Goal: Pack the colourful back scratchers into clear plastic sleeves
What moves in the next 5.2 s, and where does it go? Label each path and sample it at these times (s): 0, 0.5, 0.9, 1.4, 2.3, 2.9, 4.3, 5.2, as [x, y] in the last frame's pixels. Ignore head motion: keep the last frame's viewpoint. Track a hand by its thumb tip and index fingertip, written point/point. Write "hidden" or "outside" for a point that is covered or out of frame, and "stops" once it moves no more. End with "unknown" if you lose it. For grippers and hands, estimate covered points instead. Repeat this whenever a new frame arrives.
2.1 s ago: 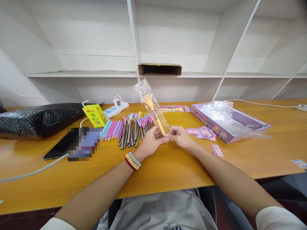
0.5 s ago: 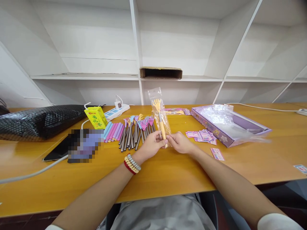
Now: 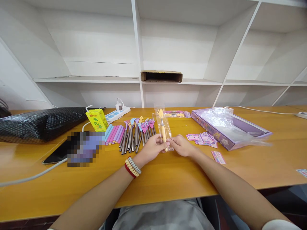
yellow back scratcher in clear sleeve: [162, 127] [162, 126] [162, 127] [164, 128] [162, 117] [168, 123] [173, 128] [171, 127]
pink label card: hidden hidden hidden hidden hidden [197, 124] [193, 122] [196, 118]
left hand: [171, 144]/[168, 141] [171, 145]/[168, 141] [170, 143]/[167, 142] [168, 143]/[166, 142] [155, 136]/[156, 126] [155, 139]/[158, 130] [157, 141]/[161, 135] [153, 138]/[157, 133]
right hand: [167, 141]/[173, 149] [167, 141]/[174, 149] [167, 141]/[172, 150] [167, 140]/[174, 145] [190, 138]/[191, 134] [197, 129]/[195, 126] [190, 124]/[190, 124] [194, 118]/[197, 118]

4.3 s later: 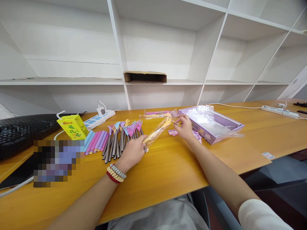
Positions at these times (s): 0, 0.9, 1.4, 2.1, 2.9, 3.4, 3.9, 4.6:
yellow back scratcher in clear sleeve: [159, 130] [158, 128] [159, 130] [159, 129] [158, 131] [158, 131] [158, 129] [159, 116]
pink label card: [178, 121] [181, 117] [181, 120] [177, 119] [173, 121] [175, 120] [177, 121] [173, 113]
left hand: [143, 145]/[148, 138] [139, 141]/[143, 136] [140, 141]/[144, 137] [140, 142]/[145, 137] [142, 143]/[146, 138] [143, 142]/[146, 138] [144, 136]/[143, 133] [148, 118]/[148, 119]
right hand: [176, 124]/[176, 123] [179, 118]/[182, 117] [179, 120]/[183, 122] [174, 123]/[180, 120] [177, 121]/[178, 120] [178, 118]/[176, 120] [176, 121]/[177, 124] [175, 116]/[175, 115]

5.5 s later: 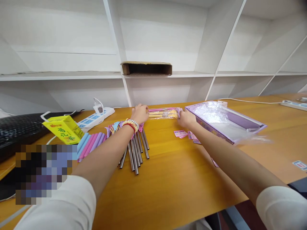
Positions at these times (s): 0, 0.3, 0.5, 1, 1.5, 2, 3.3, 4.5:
pink label card: [181, 134] [181, 134] [178, 134] [177, 138] [178, 137] [177, 136] [177, 135] [174, 135]
left hand: [149, 112]/[148, 110] [140, 124]/[139, 125] [128, 134]/[123, 143] [128, 142]/[128, 143] [128, 144]/[129, 144] [126, 145]/[126, 144] [121, 143]/[120, 144] [108, 138]/[106, 140]
right hand: [179, 118]/[180, 115] [180, 127]/[182, 128] [179, 133]/[182, 133] [174, 138]/[176, 137] [175, 137]/[176, 137] [175, 137]/[176, 137] [178, 138]/[180, 131] [177, 137]/[176, 133]

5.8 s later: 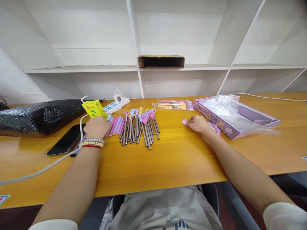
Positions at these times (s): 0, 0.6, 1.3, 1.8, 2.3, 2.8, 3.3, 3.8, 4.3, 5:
light blue handle grip: [110, 119] [128, 117] [133, 116] [161, 137] [153, 128] [152, 128] [152, 129] [152, 130] [159, 131] [170, 129]
blue-claw telescopic back scratcher: [131, 125] [131, 123] [134, 114] [173, 130] [184, 115] [183, 116] [183, 117] [182, 119] [181, 118] [187, 119]
left hand: [109, 120]/[104, 125] [132, 122]/[126, 123] [136, 120]/[132, 125] [165, 143]/[157, 148] [156, 130]/[157, 129] [156, 130]/[157, 130] [155, 130]/[156, 131] [153, 132]/[151, 133] [163, 131]/[161, 136] [173, 128]/[168, 136]
right hand: [185, 121]/[191, 125] [184, 121]/[189, 119] [184, 121]/[185, 119] [173, 134]/[167, 134] [190, 111]/[186, 112] [189, 113]/[185, 113] [189, 116]/[185, 115] [186, 118]/[181, 117] [193, 102]/[197, 113] [193, 111]/[195, 119]

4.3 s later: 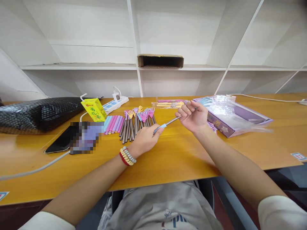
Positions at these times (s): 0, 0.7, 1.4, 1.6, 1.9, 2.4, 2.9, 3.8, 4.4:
light blue handle grip: [160, 128] [167, 126] [169, 129] [169, 129] [171, 132] [165, 129] [165, 128] [166, 129] [163, 129]
blue-claw telescopic back scratcher: [179, 117] [185, 118] [183, 122] [183, 122] [184, 125] [178, 122] [178, 121] [177, 122] [170, 123]
left hand: [162, 130]/[160, 134] [172, 127]/[167, 134] [173, 129]/[169, 134] [173, 130]/[169, 136] [175, 132]/[171, 139] [168, 129]/[164, 133] [169, 130]/[165, 134] [169, 131]/[166, 130] [168, 129]/[167, 127]
right hand: [191, 102]/[194, 113] [191, 110]/[192, 118] [190, 111]/[190, 120] [192, 111]/[190, 117] [188, 109]/[189, 122] [182, 115]/[185, 121] [182, 115]/[184, 121] [178, 115]/[182, 121] [179, 108]/[177, 114]

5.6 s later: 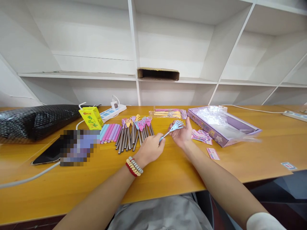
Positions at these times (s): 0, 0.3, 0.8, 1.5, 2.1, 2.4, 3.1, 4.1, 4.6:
light blue handle grip: hidden hidden [148, 162] [148, 165] [147, 164] [138, 151] [121, 125] [103, 120] [103, 120]
blue-claw telescopic back scratcher: [168, 133] [166, 133] [160, 136] [160, 138] [161, 137] [163, 131] [185, 117] [171, 119] [169, 119]
left hand: [165, 140]/[163, 142] [164, 138]/[164, 140] [162, 136]/[161, 136] [162, 136]/[160, 142] [165, 137]/[163, 143] [161, 136]/[159, 141] [127, 125]/[128, 128] [106, 120]/[102, 118] [101, 121]/[100, 118]
right hand: [187, 116]/[177, 124] [180, 117]/[174, 125] [167, 123]/[168, 129] [164, 127]/[165, 131] [165, 128]/[165, 133] [170, 121]/[173, 126] [239, 107]/[243, 110] [231, 115]/[228, 118] [235, 114]/[227, 114]

